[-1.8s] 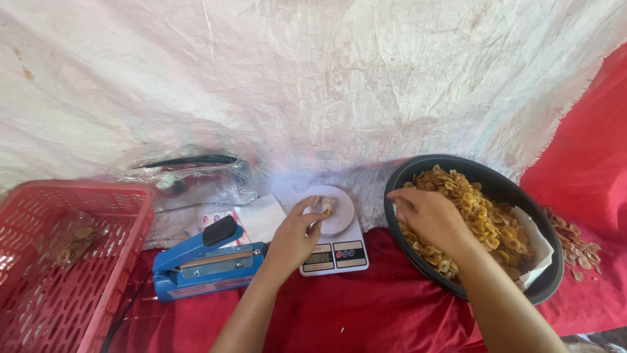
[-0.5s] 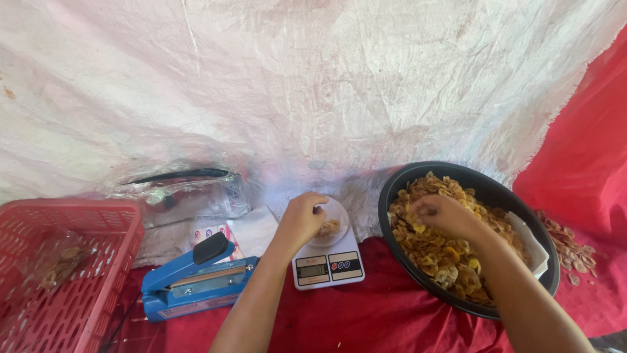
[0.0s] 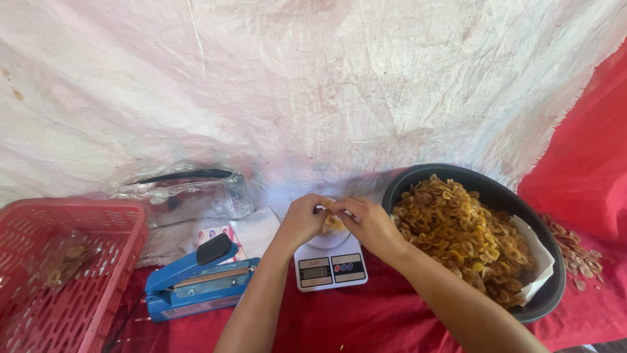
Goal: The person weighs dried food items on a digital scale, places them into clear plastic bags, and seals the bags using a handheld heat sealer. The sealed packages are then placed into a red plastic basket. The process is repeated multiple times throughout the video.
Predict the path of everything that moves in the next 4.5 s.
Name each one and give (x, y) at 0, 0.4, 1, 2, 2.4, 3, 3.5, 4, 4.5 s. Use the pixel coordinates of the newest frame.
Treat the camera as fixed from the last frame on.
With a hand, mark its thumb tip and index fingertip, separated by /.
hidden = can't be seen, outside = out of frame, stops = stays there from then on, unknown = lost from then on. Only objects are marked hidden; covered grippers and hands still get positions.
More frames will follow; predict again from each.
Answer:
left hand: (323, 214)/(330, 207) (317, 210)/(327, 194) (320, 241)/(327, 234) (321, 251)/(334, 239) (311, 236)/(321, 224) (307, 232)/(313, 219) (313, 234)/(322, 228) (312, 236)/(320, 229) (307, 231)/(314, 226)
right hand: (340, 215)/(335, 209) (351, 209)/(344, 204) (377, 217)/(371, 209) (416, 241)/(415, 239) (421, 232)/(418, 228) (346, 236)/(343, 231) (388, 232)/(382, 228) (414, 227)/(404, 219) (415, 228)/(415, 225)

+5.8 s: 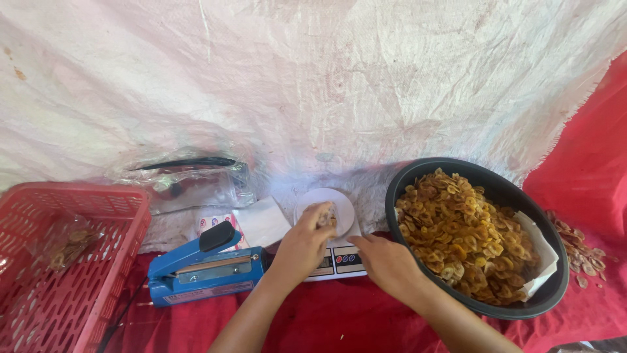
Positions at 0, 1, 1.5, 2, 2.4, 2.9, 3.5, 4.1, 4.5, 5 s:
clear plastic bag of banana chips: (327, 220) (342, 232) (340, 211) (330, 197) (325, 181) (328, 179) (329, 188) (326, 182) stops
left hand: (325, 240)/(333, 233) (329, 225)/(318, 221) (329, 191)/(310, 164) (317, 191)/(313, 181) (301, 178)/(320, 171) (311, 175)/(319, 167) (317, 173)/(321, 171) (312, 171)/(322, 171) (307, 169)/(318, 171) (292, 167)/(309, 162)
right hand: (363, 255)/(352, 239) (361, 218)/(363, 216) (353, 198)/(346, 188) (348, 181)/(347, 182) (339, 175)/(341, 174) (348, 168)/(344, 168) (351, 173)/(345, 173) (345, 174)/(343, 172) (343, 174)/(339, 169) (352, 168)/(345, 168)

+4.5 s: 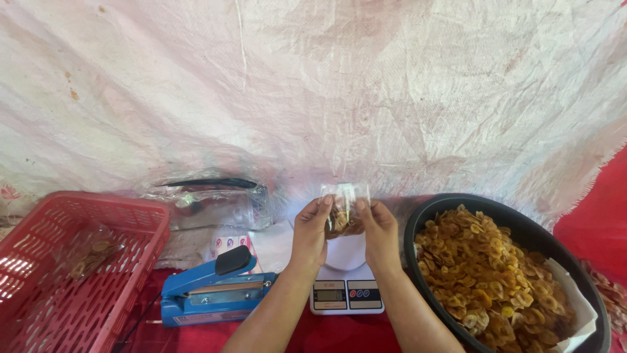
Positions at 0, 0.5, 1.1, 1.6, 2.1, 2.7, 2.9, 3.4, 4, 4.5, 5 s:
clear plastic bag of banana chips: (345, 211) (345, 212) (363, 214) (351, 216) (348, 216) (336, 221) (334, 228) (306, 227) (216, 297) (211, 296) (207, 292)
left hand: (327, 198)/(338, 201) (312, 195)/(330, 191) (339, 211)/(350, 200) (333, 200)/(342, 200) (330, 200)/(338, 198) (320, 200)/(328, 201) (316, 208)/(324, 210) (268, 282)/(273, 268) (216, 309)/(214, 289) (216, 303)/(207, 285) (218, 301)/(195, 290)
right hand: (363, 205)/(359, 200) (373, 200)/(365, 199) (383, 202)/(376, 200) (373, 204)/(362, 200) (369, 201)/(360, 199) (357, 206)/(353, 199) (353, 210)/(346, 206) (307, 209)/(301, 209) (243, 302)/(223, 303) (246, 301)/(229, 304) (247, 297)/(220, 295)

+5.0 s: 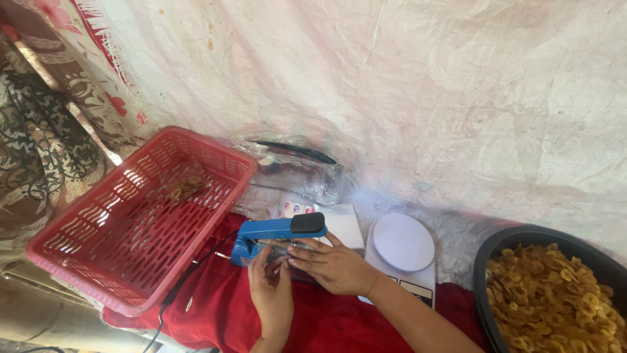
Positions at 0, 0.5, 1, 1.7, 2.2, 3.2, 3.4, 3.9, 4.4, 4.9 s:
clear plastic bag of banana chips: (279, 253) (286, 255) (284, 254) (279, 251) (280, 250) (288, 252) (289, 250) (288, 243) stops
right hand: (312, 272)/(291, 260) (312, 271)/(300, 243) (299, 269)/(282, 243) (292, 255)/(268, 241) (292, 261)/(272, 243) (340, 228)/(325, 207) (323, 243)/(312, 218) (325, 259)/(314, 243) stops

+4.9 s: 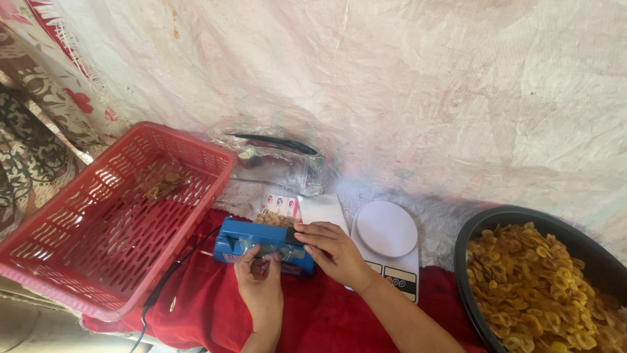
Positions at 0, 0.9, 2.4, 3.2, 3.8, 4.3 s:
left hand: (277, 257)/(259, 248) (278, 253)/(257, 245) (279, 254)/(257, 247) (262, 254)/(270, 260) (268, 253)/(275, 256) (267, 251)/(273, 255)

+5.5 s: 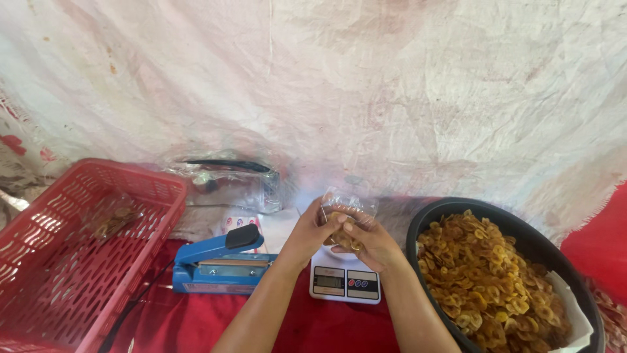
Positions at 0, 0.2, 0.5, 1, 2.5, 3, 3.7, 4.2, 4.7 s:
clear plastic bag of banana chips: (347, 218) (349, 220) (347, 219) (346, 222) (188, 206) (81, 242) stops
empty clear plastic bag: hidden hidden hidden hidden hidden (276, 227) (373, 235) (369, 251) (405, 260)
left hand: (341, 216)/(333, 200) (343, 217)/(346, 212) (342, 216)/(346, 209) (342, 218)/(345, 212) (164, 183)/(170, 185) (103, 182)/(75, 168) (329, 231)/(341, 226) (368, 251)/(365, 253) (394, 267)/(403, 263)
right hand: (346, 224)/(335, 211) (352, 219)/(338, 210) (352, 219)/(339, 213) (352, 222)/(339, 213) (320, 240)/(314, 235) (294, 252)/(289, 243) (399, 222)/(391, 218) (367, 252)/(378, 237) (418, 264)/(420, 250)

